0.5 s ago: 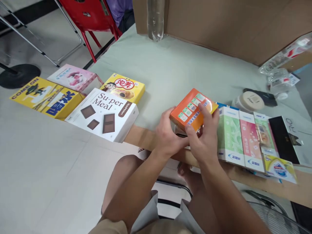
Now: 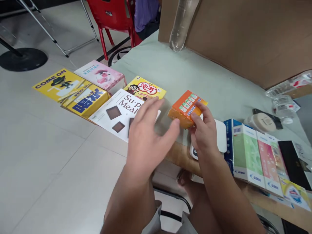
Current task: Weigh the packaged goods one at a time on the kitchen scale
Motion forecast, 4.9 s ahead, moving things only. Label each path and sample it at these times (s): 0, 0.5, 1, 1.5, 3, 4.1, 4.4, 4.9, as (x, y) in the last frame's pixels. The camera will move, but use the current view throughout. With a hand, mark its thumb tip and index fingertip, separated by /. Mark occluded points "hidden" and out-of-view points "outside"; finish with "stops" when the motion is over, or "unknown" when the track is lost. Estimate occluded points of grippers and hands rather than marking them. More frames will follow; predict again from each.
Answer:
orange carton: (188, 109) (175, 107) (173, 102) stops
silver and black R&O box: (298, 162) (298, 162) (298, 162) (298, 162) (286, 130) (214, 133) (181, 141) (166, 135)
left hand: (176, 121)/(170, 105) (160, 114)/(162, 124) (189, 125)/(176, 144) (303, 201)/(280, 207) (302, 131)/(275, 102) (179, 129)/(177, 120) (176, 156)/(183, 163) (168, 173)/(163, 192)
right hand: (190, 112)/(194, 102) (172, 108)/(179, 97) (214, 117)/(215, 104) outside (277, 169)/(276, 140) (210, 144)/(207, 129) (184, 165)/(175, 147) (165, 147)/(165, 128)

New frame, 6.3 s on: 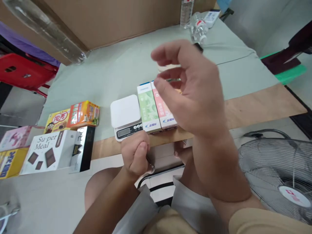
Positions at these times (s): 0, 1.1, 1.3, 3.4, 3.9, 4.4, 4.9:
yellow soap box: hidden (204, 107) (144, 102) (100, 139) (100, 136) stops
left hand: (149, 139)/(145, 154) (190, 123)/(195, 107) (141, 128)/(124, 108) (64, 177)/(66, 153) (56, 179)/(71, 161) unknown
right hand: (158, 81)/(146, 62) (202, 127)/(206, 106) (158, 142)/(149, 121) (101, 154)/(97, 147) (97, 154)/(86, 149) (143, 156)/(133, 167) (209, 119)/(214, 106)

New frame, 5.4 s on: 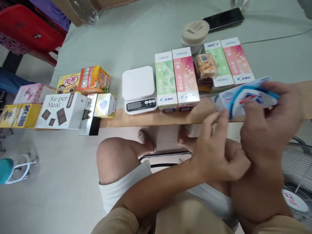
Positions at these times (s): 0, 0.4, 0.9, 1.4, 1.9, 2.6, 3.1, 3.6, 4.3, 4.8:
blue and white soap box: (246, 99) (100, 100) (93, 108) (94, 105) stops
pink toothpaste box: (237, 61) (237, 61) (237, 61) (237, 61) (237, 61) (243, 69) (289, 42) (72, 31) (117, 85) (65, 79)
left hand: (242, 151)/(227, 107) (140, 171)/(101, 138) (100, 139)/(91, 119) (127, 139)/(115, 131) (258, 100)/(252, 93) (277, 99)/(264, 86) outside/(296, 68) (104, 156)/(94, 83) (112, 108)/(118, 94) (64, 116)/(79, 102)
right hand: (239, 103)/(252, 84) (105, 108)/(93, 93) (97, 107)/(92, 103) (146, 100)/(140, 89) (248, 74)/(256, 62) (249, 89)/(260, 74) (279, 69)/(271, 68) (107, 110)/(115, 63) (122, 107)/(128, 86) (103, 115)/(89, 92)

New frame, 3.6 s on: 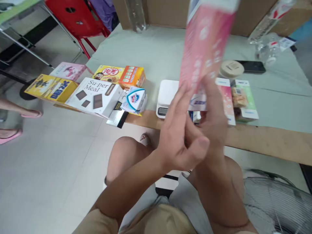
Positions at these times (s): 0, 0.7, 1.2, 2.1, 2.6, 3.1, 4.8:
pink toothpaste box: (206, 52) (167, 89) (152, 75) (110, 107) (116, 110) (118, 107) (114, 106)
left hand: (219, 147)/(205, 89) (160, 107)/(161, 96) (140, 104)/(149, 95) (96, 107)/(102, 98) (105, 108)/(112, 109) (106, 108)/(114, 104) (123, 112)/(124, 113)
right hand: (182, 109)/(201, 77) (162, 108)/(172, 92) (153, 111)/(154, 89) (110, 132)/(102, 118) (112, 131)/(106, 120) (117, 130)/(118, 118) (172, 114)/(172, 102)

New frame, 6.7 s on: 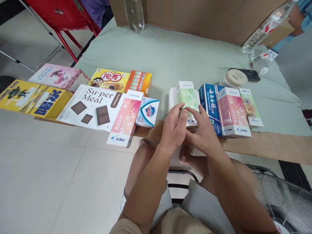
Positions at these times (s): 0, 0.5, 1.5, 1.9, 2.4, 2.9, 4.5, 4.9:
green toothpaste box: (188, 101) (185, 101) (165, 87) (157, 82) stops
pink toothpaste box: (234, 112) (234, 112) (234, 112) (234, 112) (234, 112) (243, 103) (159, 76) (158, 79)
left hand: (184, 108)/(187, 105) (155, 116)/(177, 106) (154, 110)/(158, 111) (157, 109)/(159, 112) (240, 144)/(232, 122) (246, 152)/(238, 117) (175, 128)/(169, 106) (186, 137)/(184, 119)
right hand: (179, 127)/(184, 110) (179, 109)/(179, 92) unknown

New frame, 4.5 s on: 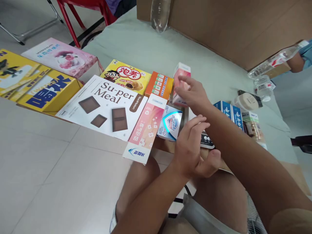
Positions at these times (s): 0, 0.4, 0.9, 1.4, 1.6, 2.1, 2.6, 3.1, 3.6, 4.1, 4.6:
dark blue toothpaste box: (224, 111) (224, 111) (224, 111) (224, 122) (225, 124) (230, 125) (219, 115) (212, 115) (233, 125) (239, 124) (212, 98)
dark blue toothpaste box: (237, 118) (237, 118) (237, 118) (241, 124) (243, 126) (249, 134) stops
white kitchen scale: (200, 128) (200, 128) (200, 128) (200, 128) (200, 128) (200, 128) (200, 128) (204, 120) (226, 128) (234, 130) (234, 130)
left hand: (222, 154)/(214, 126) (232, 165)/(227, 143) (238, 154)/(235, 139) (227, 151)/(231, 140) (229, 153)/(232, 140) (228, 151)/(233, 142) (221, 146)/(227, 136) (207, 132)/(190, 113) (230, 143)/(211, 121) (248, 163)/(240, 136) (222, 158)/(218, 127)
right hand: (175, 85)/(176, 76) (178, 94)/(174, 83) (246, 133)/(244, 125) (243, 139)/(231, 133) (246, 138)/(234, 132) (242, 141)/(236, 129) (230, 137)/(224, 120) (227, 127)/(219, 116) (241, 138)/(239, 126) (223, 147)/(226, 131) (196, 119)/(205, 103)

